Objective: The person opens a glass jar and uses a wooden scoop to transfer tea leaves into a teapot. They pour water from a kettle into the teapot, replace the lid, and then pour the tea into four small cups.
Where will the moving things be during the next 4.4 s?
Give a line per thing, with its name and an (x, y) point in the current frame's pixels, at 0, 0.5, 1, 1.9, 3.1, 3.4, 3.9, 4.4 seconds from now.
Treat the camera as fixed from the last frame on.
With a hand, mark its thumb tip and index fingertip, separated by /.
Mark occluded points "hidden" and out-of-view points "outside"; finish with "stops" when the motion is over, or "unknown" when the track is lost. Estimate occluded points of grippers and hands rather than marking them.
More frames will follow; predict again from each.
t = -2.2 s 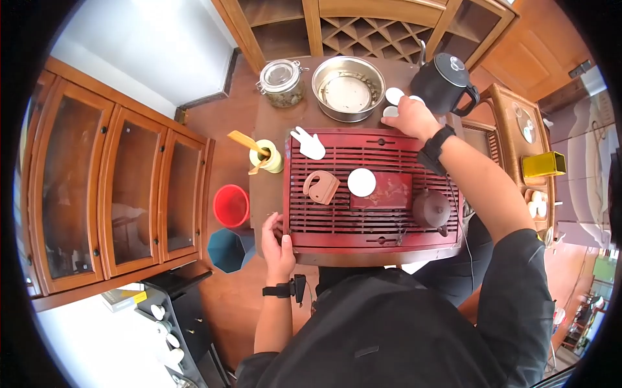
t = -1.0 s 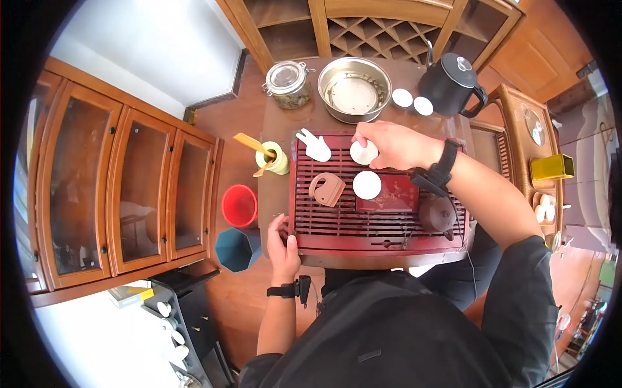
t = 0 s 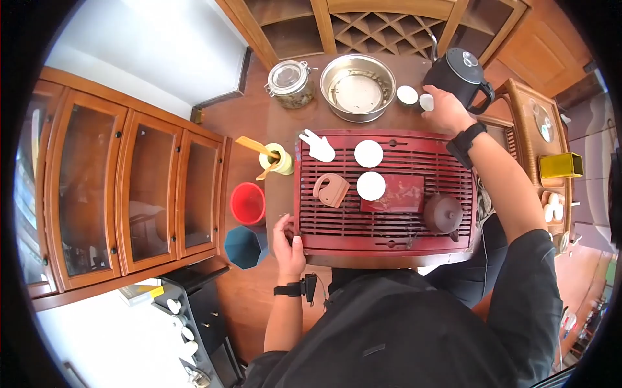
small white teacup: (427, 102) (438, 105) (406, 164) stops
small white teacup: (407, 95) (407, 95) (407, 95) (405, 96) (406, 205) stops
right hand: (427, 113)/(426, 88) (437, 115)/(440, 87) (413, 178)/(401, 144) (408, 114)/(407, 84) (414, 222)/(405, 193) (410, 224)/(402, 196) (416, 243)/(422, 210) (533, 228)/(526, 229)

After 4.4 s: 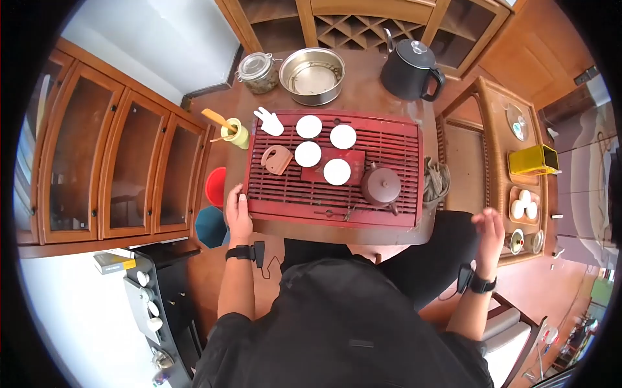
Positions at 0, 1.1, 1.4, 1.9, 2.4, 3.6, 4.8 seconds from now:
brown clay teapot: (380, 187) (380, 187) (380, 187) (380, 187) (382, 186) (385, 144) (380, 138)
brown clay teapot lid: (384, 185) (384, 185) (384, 185) (384, 185) (384, 185) (387, 139) (379, 131)
left hand: (242, 196)/(243, 186) (242, 192)/(231, 179) (242, 190)/(230, 167) (226, 192)/(232, 180) (230, 194)/(234, 179) stops
right hand: (490, 212)/(482, 213) (423, 226)/(416, 223) (418, 231)/(410, 230) (398, 214)/(407, 198) (395, 204)/(404, 183) (407, 151)/(405, 134) (395, 133)/(397, 123)

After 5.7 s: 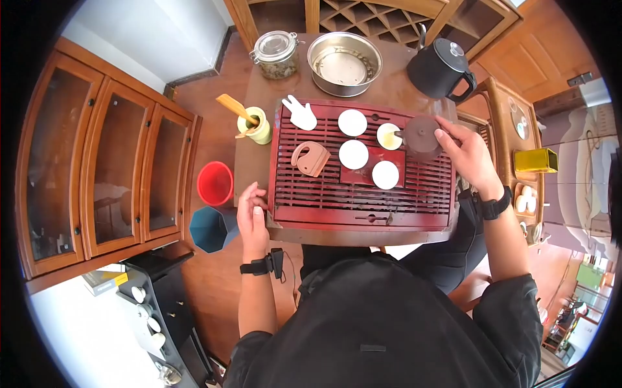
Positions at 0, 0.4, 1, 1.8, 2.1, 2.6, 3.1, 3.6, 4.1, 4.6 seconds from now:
brown clay teapot: (423, 139) (424, 139) (424, 137) (424, 138) (426, 135) (412, 115) (389, 105) stops
brown clay teapot lid: (422, 135) (423, 134) (424, 132) (423, 131) (428, 127) (414, 107) (387, 100) (379, 102) stops
right hand: (439, 133)/(438, 121) (440, 133)/(439, 120) (440, 133)/(441, 119) (441, 132)/(438, 119) (447, 128)/(440, 119) (433, 105)/(425, 92) (403, 96)/(400, 82) (395, 96)/(389, 81) stops

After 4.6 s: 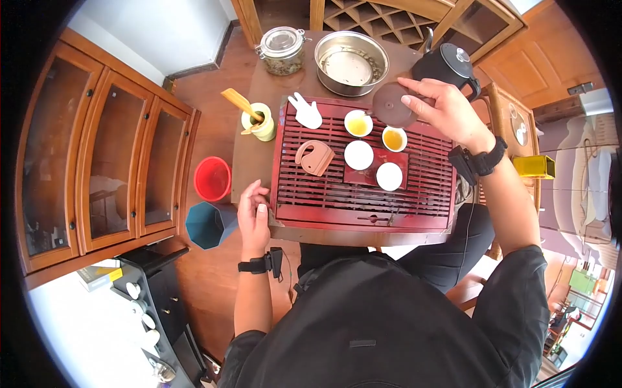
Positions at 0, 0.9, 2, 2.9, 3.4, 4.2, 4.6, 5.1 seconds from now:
brown clay teapot: (395, 106) (396, 106) (397, 141) (398, 135) (397, 135) (398, 135) (404, 145) (429, 168)
brown clay teapot lid: (391, 104) (392, 104) (392, 139) (390, 138) (390, 139) (391, 138) (402, 139) (423, 167)
right hand: (408, 101)/(402, 82) (408, 101)/(403, 83) (412, 139)/(404, 115) (410, 137)/(405, 112) (409, 138)/(403, 113) (409, 138)/(406, 114) (420, 135)/(415, 120) (442, 168)/(439, 146)

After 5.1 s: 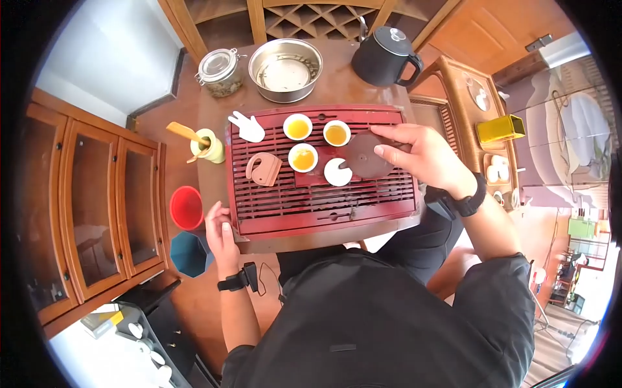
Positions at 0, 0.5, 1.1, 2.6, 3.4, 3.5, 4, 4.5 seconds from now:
brown clay teapot: (369, 155) (368, 157) (364, 156) (351, 156) (348, 159) stops
brown clay teapot lid: (363, 155) (360, 163) (354, 164) (343, 169) (340, 172) stops
right hand: (382, 152)/(377, 130) (379, 162)/(373, 135) (374, 164)/(365, 136) (369, 180)/(350, 154) (367, 182)/(347, 159) stops

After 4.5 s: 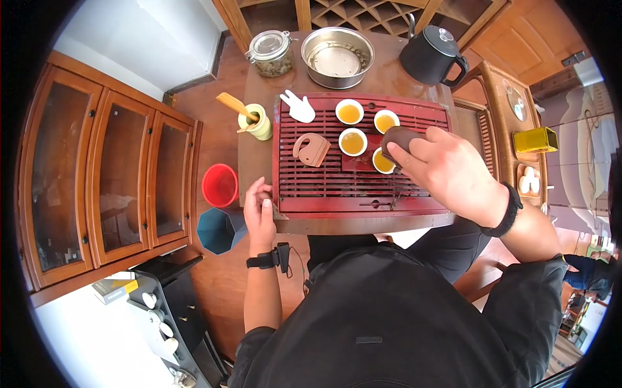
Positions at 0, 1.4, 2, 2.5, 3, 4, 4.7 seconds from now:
brown clay teapot: (398, 145) (420, 140) (435, 149) stops
brown clay teapot lid: (391, 155) (410, 147) (433, 146) (434, 149) (437, 153) (473, 136) (445, 150)
right hand: (420, 168)/(401, 148) (435, 164)/(420, 136) (450, 146)/(444, 133) (448, 149)/(443, 139) (450, 156)/(448, 143) (479, 141)/(479, 133) (451, 155)/(452, 146)

